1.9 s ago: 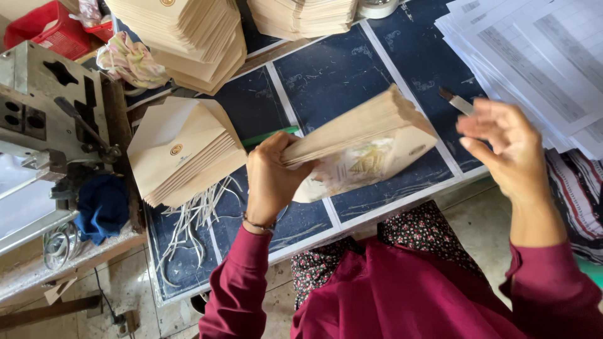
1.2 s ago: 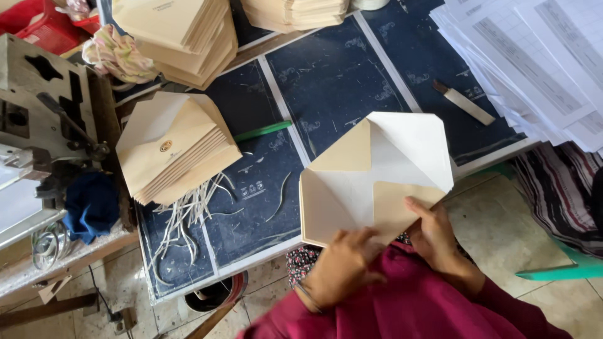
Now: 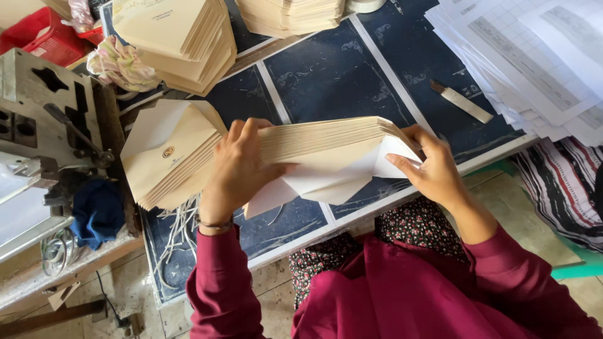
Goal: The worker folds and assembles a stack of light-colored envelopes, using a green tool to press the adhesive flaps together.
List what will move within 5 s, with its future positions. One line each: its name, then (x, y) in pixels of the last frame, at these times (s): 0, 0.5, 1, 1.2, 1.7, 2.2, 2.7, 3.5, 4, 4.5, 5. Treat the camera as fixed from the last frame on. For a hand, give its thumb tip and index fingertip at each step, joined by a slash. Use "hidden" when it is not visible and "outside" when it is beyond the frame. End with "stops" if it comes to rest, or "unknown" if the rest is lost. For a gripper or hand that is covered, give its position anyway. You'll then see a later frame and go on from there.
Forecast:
stack of unfolded cream envelopes: (330, 158) (328, 159) (341, 173) (354, 173) (369, 135) (359, 152) (355, 151) (352, 156) (355, 150) (356, 156) (354, 157)
left hand: (288, 177)/(271, 132) (287, 165)/(276, 145) (305, 190)/(297, 166) (339, 175)/(336, 144) (333, 136)/(319, 122) (332, 151)/(323, 140) (320, 142)/(308, 131) (322, 148)/(313, 146) (323, 152)/(317, 157) (326, 162)/(320, 164) (328, 169)/(322, 165)
right hand: (389, 162)/(396, 148) (391, 155)/(405, 148) (394, 164)/(407, 154) (392, 166)/(405, 155) (443, 123)/(406, 114) (387, 130)/(400, 137) (389, 133)/(402, 154) (391, 124)/(402, 118) (393, 126)/(395, 135) (397, 144)/(408, 129) (386, 160)/(403, 145)

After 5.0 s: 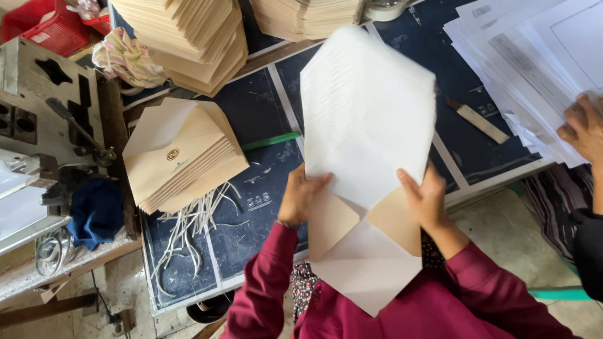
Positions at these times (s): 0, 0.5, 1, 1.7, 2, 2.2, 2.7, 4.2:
stack of unfolded cream envelopes: (366, 169) (366, 178) (366, 142) (367, 130) (367, 139) (363, 138) (362, 142) (355, 155)
green stick tool: (270, 141) (270, 141) (270, 141) (270, 141) (257, 144) (287, 112) (391, 118) (386, 158)
left hand: (338, 180)/(331, 175) (338, 169)/(322, 141) (337, 140)/(311, 104) (391, 176)/(368, 139) (392, 175)/(367, 132) (388, 172)/(369, 159) (392, 180)/(363, 135) (381, 207)/(355, 158)
right hand: (399, 174)/(417, 161) (395, 165)/(416, 144) (385, 136)/(407, 116) (313, 130)/(309, 116) (269, 146)/(267, 143) (319, 128)/(314, 125) (394, 144)/(397, 130) (389, 185)/(389, 169)

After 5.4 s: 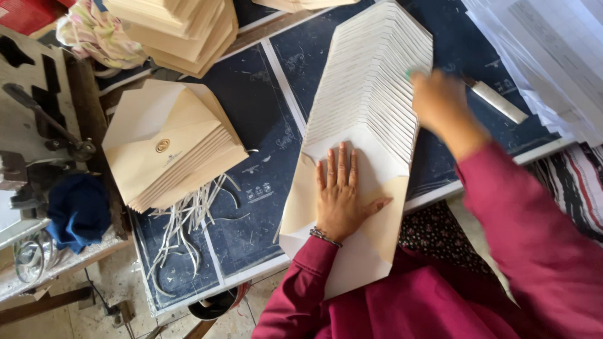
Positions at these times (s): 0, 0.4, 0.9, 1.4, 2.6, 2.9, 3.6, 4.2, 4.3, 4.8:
stack of unfolded cream envelopes: (358, 151) (355, 151) (353, 154) (353, 156) (351, 170) (352, 171) (351, 174) stops
green stick tool: (412, 75) (385, 159) (396, 158) (347, 75) (381, 203) (394, 182) (388, 190) (393, 174) (412, 151) (374, 176)
left hand: (392, 209)/(356, 156) (390, 218)/(354, 163) (389, 223)/(353, 168) (389, 225)/(353, 170) (381, 243)/(350, 187) (386, 242)/(348, 187) (382, 248)/(343, 193) (381, 250)/(341, 197) (381, 250)/(341, 196) (376, 244)/(342, 198)
right hand: (420, 94)/(416, 86) (398, 192)/(387, 173) (405, 185)/(398, 165) (349, 93)/(349, 85) (394, 235)/(382, 206) (400, 208)/(393, 181) (399, 219)/(387, 191) (409, 204)/(399, 182) (408, 178)/(412, 167) (382, 198)/(386, 190)

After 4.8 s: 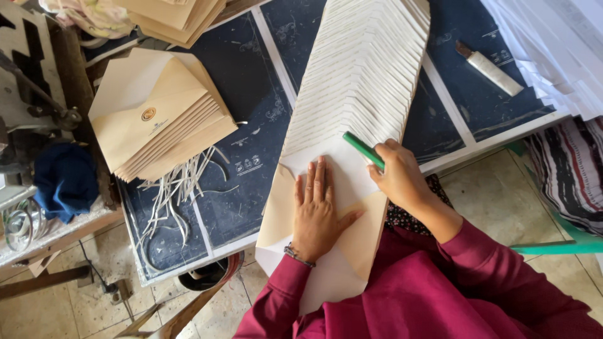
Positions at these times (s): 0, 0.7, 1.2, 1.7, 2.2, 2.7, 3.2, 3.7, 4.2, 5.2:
stack of unfolded cream envelopes: (339, 151) (343, 143) (342, 144) (343, 142) (341, 144) (347, 141) (344, 146) (344, 147) (351, 143) (365, 139)
green stick tool: (365, 151) (369, 149) (400, 86) outside (345, 40) (264, 120) (230, 150) stops
blade with white-wrapped handle: (490, 69) (490, 69) (490, 69) (490, 69) (490, 69) (490, 69) (490, 69) (490, 69) (490, 69) (463, 66)
left hand: (364, 218)/(332, 172) (379, 179)/(334, 116) (382, 182)/(336, 119) (381, 180)/(332, 118) (381, 191)/(335, 126) (362, 167)/(333, 139) (376, 171)/(344, 126) (376, 171)/(343, 125) (386, 161)/(352, 118) (402, 153)/(390, 103)
right hand: (372, 173)/(376, 165) (383, 173)/(371, 160) (410, 112)/(402, 101) (370, 7)/outside (356, 51)/(348, 47) (291, 138)/(274, 129) (334, 78)/(338, 65) (389, 36)/(414, 36) (394, 55)/(419, 33) (458, 80)/(461, 63)

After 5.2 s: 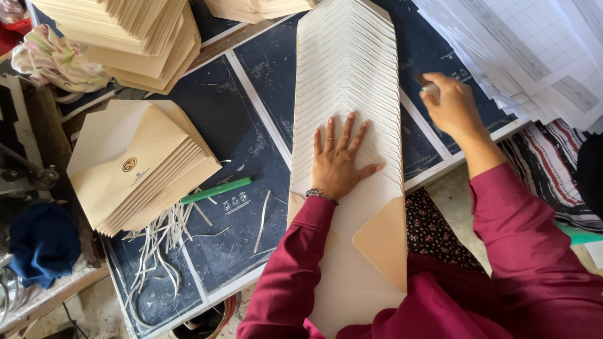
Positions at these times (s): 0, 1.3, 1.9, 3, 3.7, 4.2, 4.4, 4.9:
blade with white-wrapped handle: (429, 88) (400, 76) (395, 98) (382, 63) (385, 41) (380, 26) outside (334, 57)
right hand: (426, 100)/(427, 85) (384, 82)/(384, 83) (398, 112)/(397, 92) (389, 84)/(395, 55) (382, 60)/(395, 37) (386, 42)/(386, 29) (385, 7)/(382, 13) (344, 62)/(333, 50)

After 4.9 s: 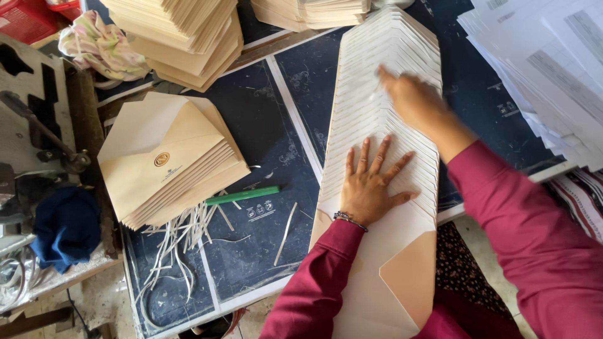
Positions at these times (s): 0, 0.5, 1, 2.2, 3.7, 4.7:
stack of unfolded cream envelopes: (380, 179) (380, 175) (380, 174) (381, 171) (380, 172) (377, 192)
blade with white-wrapped handle: (382, 79) (352, 91) (349, 71) (421, 45) (466, 17) (401, 165)
left hand: (418, 201)/(413, 157) (415, 203)/(408, 165) (414, 203)/(408, 165) (418, 201)/(412, 156) (418, 202)/(412, 158) (413, 265)/(381, 197)
right hand: (391, 85)/(378, 71) (368, 103)/(357, 83) (362, 81)/(356, 63) (431, 41)/(417, 37) (477, 9)/(459, 12) (403, 169)/(398, 188)

